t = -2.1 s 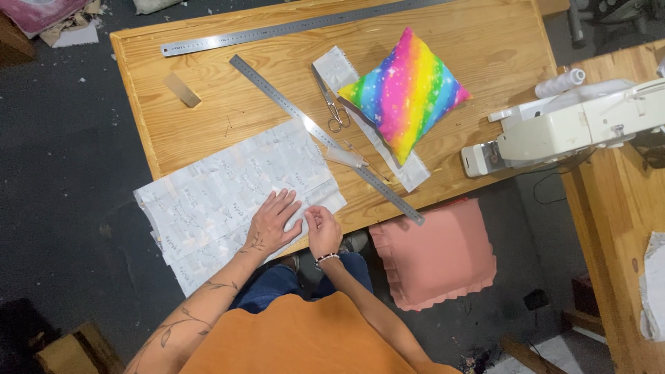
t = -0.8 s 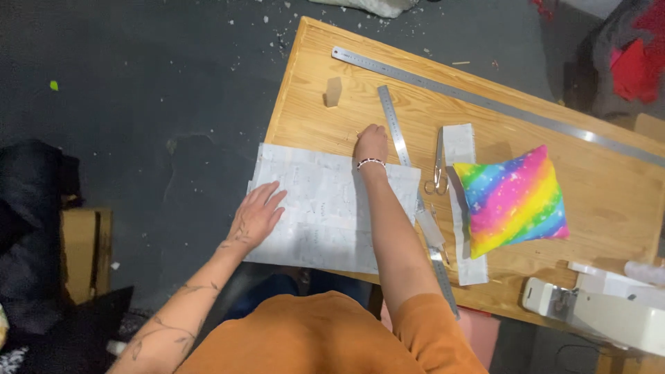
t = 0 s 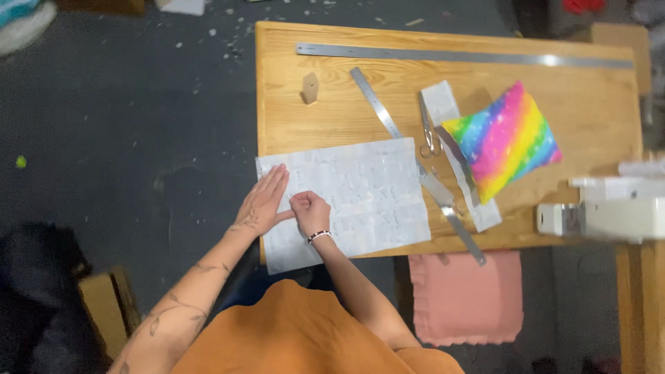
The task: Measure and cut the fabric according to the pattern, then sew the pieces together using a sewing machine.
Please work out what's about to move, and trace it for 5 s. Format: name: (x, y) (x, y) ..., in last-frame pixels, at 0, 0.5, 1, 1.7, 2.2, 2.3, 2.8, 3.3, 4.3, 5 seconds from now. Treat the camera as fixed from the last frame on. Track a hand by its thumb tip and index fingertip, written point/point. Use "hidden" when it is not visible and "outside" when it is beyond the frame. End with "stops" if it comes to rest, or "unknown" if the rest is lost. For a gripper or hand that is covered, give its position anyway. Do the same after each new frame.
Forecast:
left hand: (297, 214)/(289, 173) (283, 202)/(287, 178) (284, 205)/(285, 178) (282, 203)/(287, 183) (285, 208)/(292, 184) (285, 208)/(293, 183) (288, 222)/(296, 209) (291, 224)/(295, 220) (299, 246)/(297, 221) (297, 241)/(297, 225)
right hand: (293, 200)/(295, 198) (292, 195)/(294, 194) (293, 194)/(295, 194) (294, 192)/(296, 191) (328, 147)/(334, 148) (332, 135)/(340, 135) (341, 132)/(345, 135) (303, 232)/(305, 234) (299, 234)/(302, 233) (300, 231)/(311, 233)

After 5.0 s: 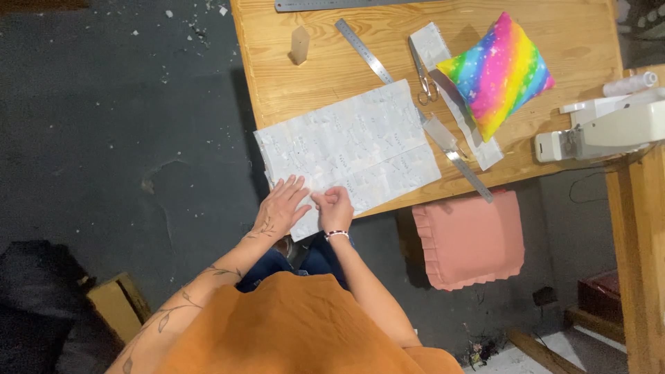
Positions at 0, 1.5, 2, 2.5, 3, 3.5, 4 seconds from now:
large pale printed fabric piece: (347, 157) (334, 151) (333, 166) (337, 162) (341, 163) stops
metal scissors: (423, 78) (423, 78) (423, 78) (419, 75) (335, 216) (319, 268) (315, 261)
left hand: (312, 206)/(309, 190) (264, 155)/(254, 145) (263, 166)/(244, 161) (266, 184)/(253, 177) (287, 217)/(279, 219) (300, 229)/(292, 226) (302, 229)/(295, 225)
right hand: (313, 196)/(324, 196) (424, 183)/(427, 182) (434, 102)/(435, 99) (429, 92)/(429, 89) (324, 233)/(342, 231) (306, 288)/(328, 294) (300, 274)/(322, 285)

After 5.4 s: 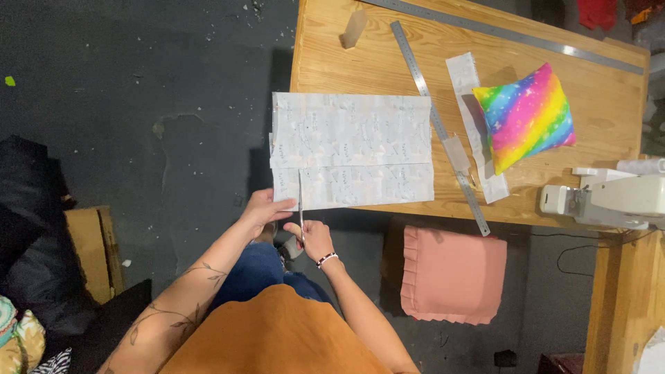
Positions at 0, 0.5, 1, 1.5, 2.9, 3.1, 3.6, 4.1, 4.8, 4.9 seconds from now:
metal scissors: (301, 214) (302, 204) (301, 201) (304, 190) (298, 161) (300, 162) (298, 162) (299, 151) (298, 136) (298, 136)
left hand: (297, 199)/(290, 195) (294, 171)/(286, 172) (295, 171)/(287, 173) (298, 170)/(290, 171) (295, 131)/(282, 130) (299, 127)/(275, 126) (297, 128)/(280, 127) (295, 131)/(284, 130) (290, 108)/(283, 114) (289, 109)/(283, 115)
right hand: (282, 223)/(301, 243) (285, 214)/(302, 237) (285, 209)/(302, 233) (284, 202)/(304, 223) (281, 172)/(295, 195) (282, 174)/(298, 196) (280, 173)/(296, 196) (280, 164)/(299, 186) (280, 147)/(297, 172) (279, 149)/(297, 173)

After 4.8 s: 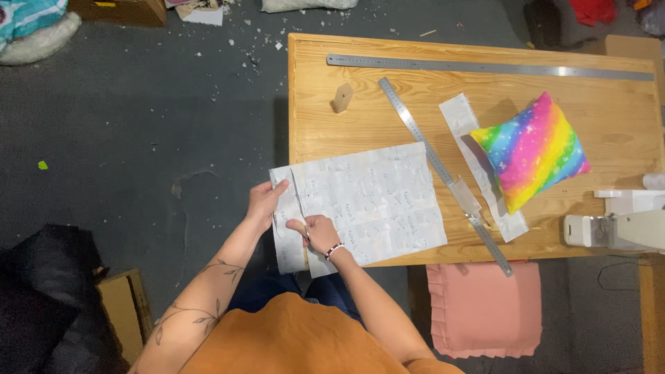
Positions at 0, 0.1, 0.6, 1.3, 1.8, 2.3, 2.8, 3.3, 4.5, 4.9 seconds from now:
large pale printed fabric piece: (361, 208) (361, 207) (365, 207) (374, 210) (374, 208) (378, 221) (407, 220) (378, 223) (371, 208) (369, 211)
metal scissors: (301, 210) (301, 210) (296, 203) (440, 214) (517, 185) (443, 185) (434, 170) (466, 193) (356, 305) (353, 297)
pale printed fabric strip: hidden hidden (285, 230) (404, 226) (493, 182) stops
left hand: (291, 180)/(286, 183) (290, 180)/(286, 184) (284, 184)/(280, 188) (370, 206)/(369, 199) (397, 246)/(391, 212) (405, 242)/(390, 225) (415, 189)/(420, 153) (332, 206)/(316, 206) (344, 270)/(333, 270) (344, 273)/(340, 269)
right hand: (285, 221)/(305, 241) (285, 223)/(305, 242) (282, 219)/(304, 234) (411, 221)/(428, 227) (496, 193)/(512, 204) (436, 208)/(447, 204) (452, 185)/(450, 173) (445, 202)/(453, 205) (345, 327)/(358, 334) (343, 317)/(357, 329)

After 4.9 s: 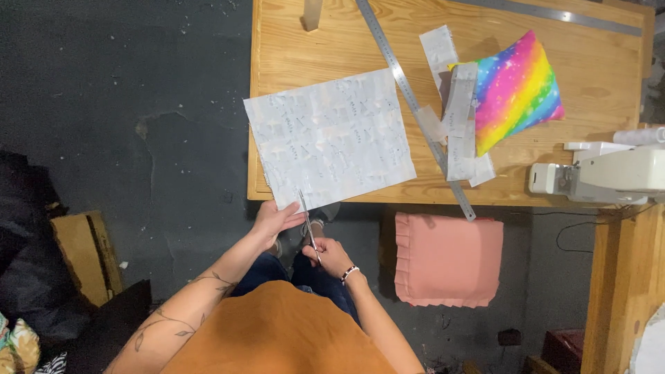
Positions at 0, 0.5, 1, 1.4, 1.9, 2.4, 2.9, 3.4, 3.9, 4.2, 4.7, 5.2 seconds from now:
metal scissors: (311, 231) (311, 231) (311, 233) (309, 220) (307, 214) (305, 210) (301, 207) (304, 204) (300, 194) (302, 194) (299, 186) (304, 189)
left hand: (300, 202)/(298, 201) (299, 203)/(298, 204) (299, 204)/(299, 203) (303, 206)/(295, 206) (301, 207)/(289, 209) (296, 192)/(288, 195) (290, 177)/(278, 181) (291, 173)/(279, 175) (295, 172)/(284, 173) (295, 171)/(284, 172) (287, 155)/(276, 157) (280, 155)/(273, 155)
right hand: (299, 248)/(313, 262) (300, 248)/(315, 262) (297, 249)/(316, 264) (298, 237)/(315, 255) (293, 228)/(313, 247) (292, 227)/(315, 243) (290, 221)/(311, 239) (290, 220)/(313, 237) (286, 207)/(306, 228) (286, 208)/(307, 228) (286, 196)/(305, 217) (293, 200)/(311, 222)

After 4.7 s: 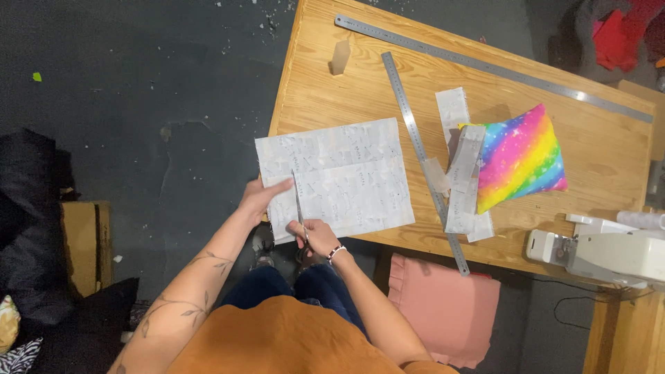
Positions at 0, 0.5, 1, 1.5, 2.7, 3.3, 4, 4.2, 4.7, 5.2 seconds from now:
large pale printed fabric piece: (336, 179) (338, 178) (336, 175) (342, 184) (351, 182) (368, 182) stops
metal scissors: (300, 213) (305, 216) (304, 213) (303, 200) (298, 187) (326, 170) (451, 226) (466, 231) (455, 207) (471, 206)
pale printed fabric strip: (464, 179) (464, 179) (464, 179) (464, 179) (464, 179) (464, 179) (464, 179) (464, 179) (451, 137) (441, 128)
pale printed fabric strip: hidden hidden hidden hidden (280, 196) (293, 197) (449, 171) (451, 165) (436, 84) (435, 85)
left hand: (294, 182)/(284, 182) (288, 180)/(282, 178) (287, 179)/(281, 179) (290, 183)/(284, 181) (293, 195)/(290, 192) (308, 191)/(304, 188) (479, 156)/(463, 151) (481, 159)/(466, 152) (469, 87)/(442, 57) (334, 161)/(329, 137)
right hand: (286, 220)/(301, 243) (292, 225)/(305, 249) (291, 229)/(312, 245) (289, 212)/(307, 232) (283, 199)/(303, 216) (311, 185)/(325, 200) (432, 227)/(428, 240) (445, 232)/(441, 248) (450, 231)/(454, 228) (477, 222)/(475, 217)

